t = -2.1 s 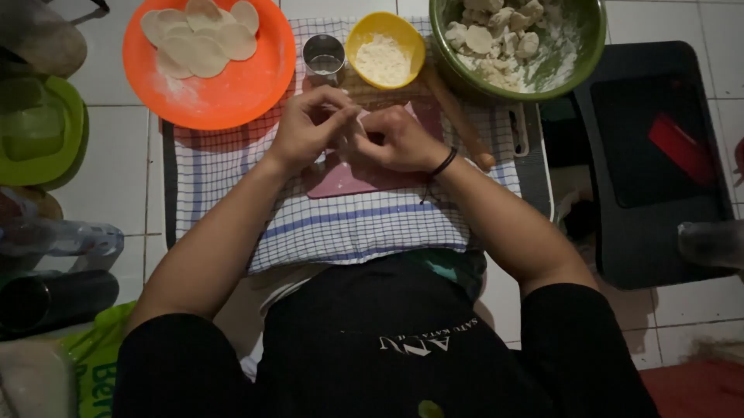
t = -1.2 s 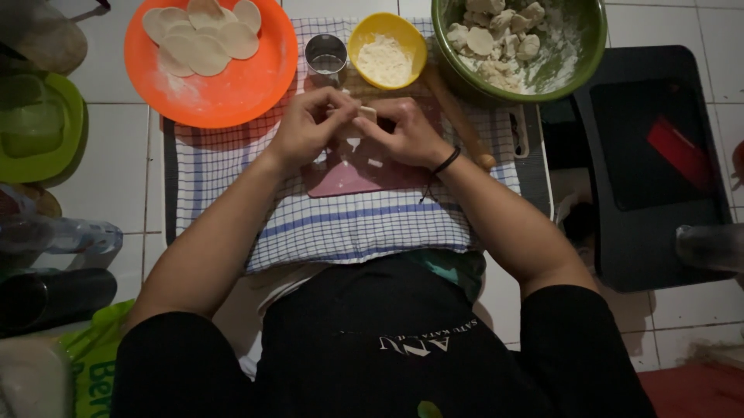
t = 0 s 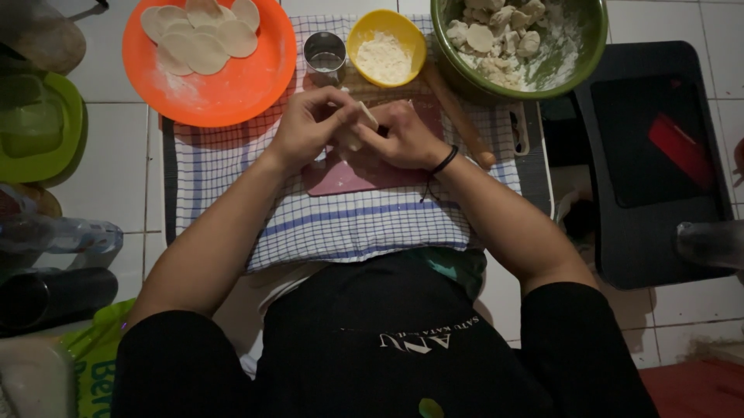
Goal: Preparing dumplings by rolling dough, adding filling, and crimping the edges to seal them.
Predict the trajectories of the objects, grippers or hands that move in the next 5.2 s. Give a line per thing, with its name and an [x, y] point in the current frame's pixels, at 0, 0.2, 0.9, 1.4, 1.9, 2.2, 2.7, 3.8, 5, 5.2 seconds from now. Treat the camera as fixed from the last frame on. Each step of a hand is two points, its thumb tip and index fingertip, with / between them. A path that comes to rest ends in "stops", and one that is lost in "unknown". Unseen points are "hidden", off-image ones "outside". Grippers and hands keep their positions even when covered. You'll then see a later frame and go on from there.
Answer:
flat dough wrapper: [362, 118] [360, 116] [362, 114] [360, 122] [351, 132] [351, 133] [350, 134] [352, 110] [353, 126] [359, 117]
left hand: [362, 112]/[361, 113] [356, 105]/[354, 105] [355, 108]/[355, 109] [355, 109]/[354, 111] [356, 107]/[359, 90] [355, 111]/[358, 101] [355, 108]/[355, 106] [352, 130]/[358, 77] [359, 136]/[362, 92] [355, 129]/[360, 92]
right hand: [359, 128]/[373, 145] [352, 128]/[367, 143] [352, 132]/[365, 145] [359, 118]/[373, 146] [353, 121]/[367, 145] [355, 119]/[366, 142] [348, 125]/[365, 140] [369, 106]/[367, 124] [364, 106]/[365, 124] [373, 95]/[367, 108]

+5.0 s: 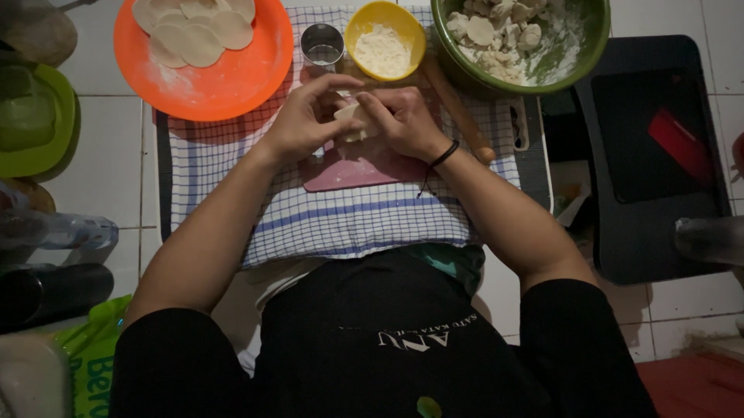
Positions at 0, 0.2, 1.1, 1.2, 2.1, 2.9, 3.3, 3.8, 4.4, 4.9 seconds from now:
flat dough wrapper: [352, 120] [359, 111] [354, 100] [355, 100] [361, 116] [353, 123] [357, 117] [351, 128] [355, 124] [356, 104]
left hand: [358, 130]/[362, 85] [354, 123]/[360, 85] [347, 112]/[351, 83] [348, 113]/[350, 89] [352, 104]/[350, 115] [355, 103]/[358, 106] [352, 104]/[351, 109] [354, 106]/[356, 109] [350, 96]/[350, 102] [343, 97]/[344, 101]
right hand: [364, 100]/[364, 117] [373, 88]/[366, 101] [355, 127]/[357, 130] [354, 124]/[364, 138] [347, 136]/[371, 150] [350, 121]/[371, 143] [350, 130]/[351, 142] [352, 125]/[357, 136] [352, 115]/[378, 136] [353, 122]/[359, 130]

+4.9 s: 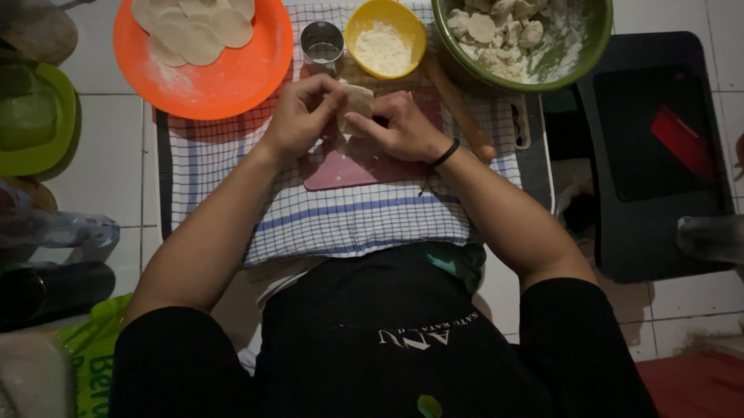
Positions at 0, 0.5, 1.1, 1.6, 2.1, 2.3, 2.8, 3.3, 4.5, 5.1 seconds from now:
flat dough wrapper: [356, 104] [356, 102] [357, 93] [356, 96] [355, 111] [357, 108] [348, 105] [347, 108] [349, 116] [363, 90]
left hand: [343, 98]/[344, 102] [344, 104]/[341, 109] [348, 101]/[344, 111] [351, 102]/[347, 106] [353, 105]/[347, 107] [361, 116]/[358, 111] [357, 105]/[348, 109] [356, 105]/[351, 114] [356, 110]/[353, 106] [351, 102]/[351, 107]
right hand: [353, 123]/[359, 131] [353, 127]/[359, 133] [347, 124]/[365, 136] [350, 121]/[364, 135] [344, 134]/[364, 143] [350, 131]/[368, 140] [347, 133]/[371, 145] [348, 128]/[365, 144] [358, 130]/[366, 136] [363, 99]/[366, 100]

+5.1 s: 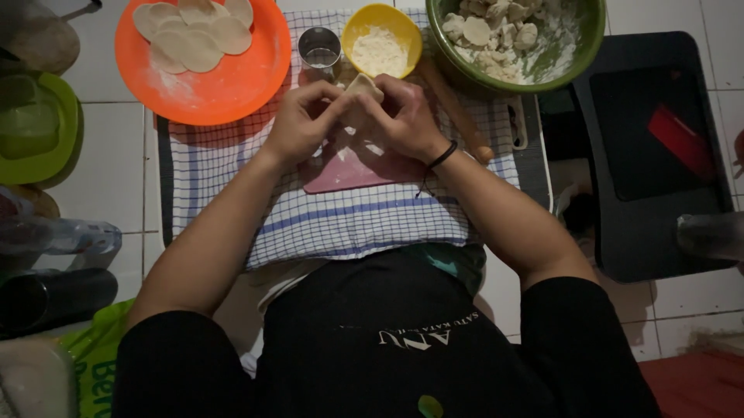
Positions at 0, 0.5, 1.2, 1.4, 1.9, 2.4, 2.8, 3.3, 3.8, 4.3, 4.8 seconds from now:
flat dough wrapper: [362, 92] [354, 109] [348, 104] [350, 98] [357, 93] [360, 99] [357, 101] [356, 104] [356, 105] [351, 115] [352, 119]
left hand: [349, 104]/[350, 109] [352, 101]/[351, 107] [343, 99]/[343, 101] [342, 97]/[345, 74] [350, 110]/[353, 88] [342, 97]/[357, 98] [343, 99]/[352, 102] [351, 101]/[354, 107] [359, 119]/[358, 105] [359, 128]/[360, 121] [365, 141]/[363, 129]
right hand: [362, 101]/[364, 102] [353, 121]/[366, 134] [354, 130]/[344, 91] [359, 125]/[346, 91] [356, 106]/[355, 106] [353, 112]/[353, 114] [351, 115]/[352, 118] [348, 112]/[365, 132] [354, 102]/[370, 132] [358, 104]/[375, 133] [356, 111]/[374, 132]

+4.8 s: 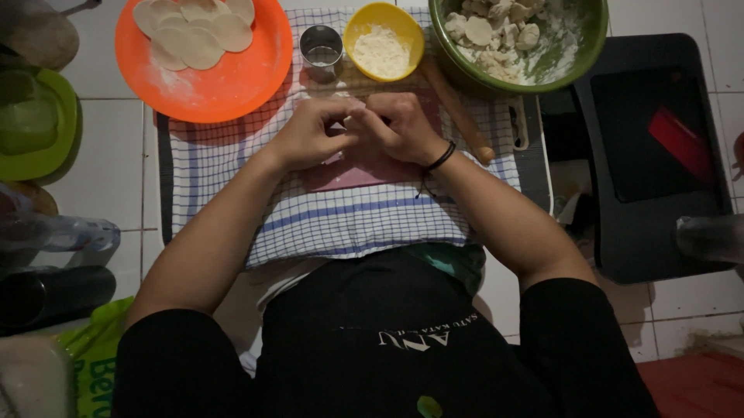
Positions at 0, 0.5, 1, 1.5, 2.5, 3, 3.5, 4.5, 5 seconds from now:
left hand: [365, 139]/[364, 127] [358, 118]/[355, 128] [356, 101]/[358, 109] [358, 112]/[355, 112] [356, 116]/[350, 115] [358, 120]/[355, 112] [355, 118]/[354, 112] [364, 114]/[361, 95] [351, 97]/[349, 98]
right hand: [357, 109]/[374, 130] [360, 107]/[376, 129] [354, 113]/[375, 134] [352, 123]/[373, 141] [346, 138]/[357, 143] [356, 136]/[365, 138] [354, 134]/[355, 135] [354, 135]/[373, 140] [347, 128]/[367, 141]

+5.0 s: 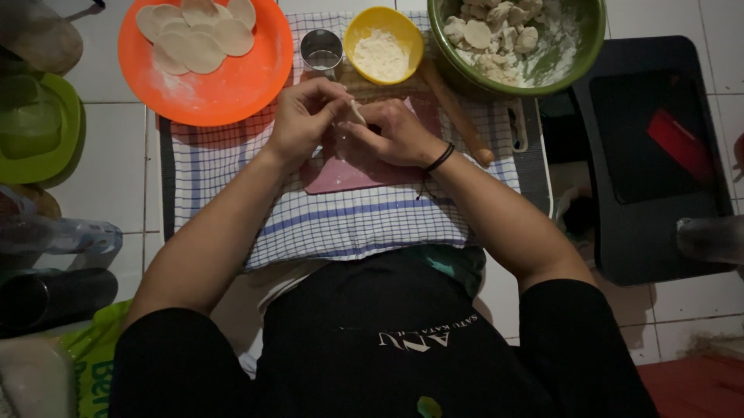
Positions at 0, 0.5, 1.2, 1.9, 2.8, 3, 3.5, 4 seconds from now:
left hand: [351, 99]/[349, 100] [352, 107]/[351, 104] [346, 102]/[344, 107] [349, 102]/[351, 109] [355, 105]/[358, 106] [362, 120]/[357, 107] [352, 101]/[351, 106] [359, 118]/[355, 98]
right hand: [347, 130]/[367, 143] [347, 131]/[367, 143] [351, 126]/[364, 136] [358, 116]/[361, 125] [363, 100]/[375, 128] [367, 94]/[376, 120] [357, 105]/[378, 132] [366, 99]/[388, 129]

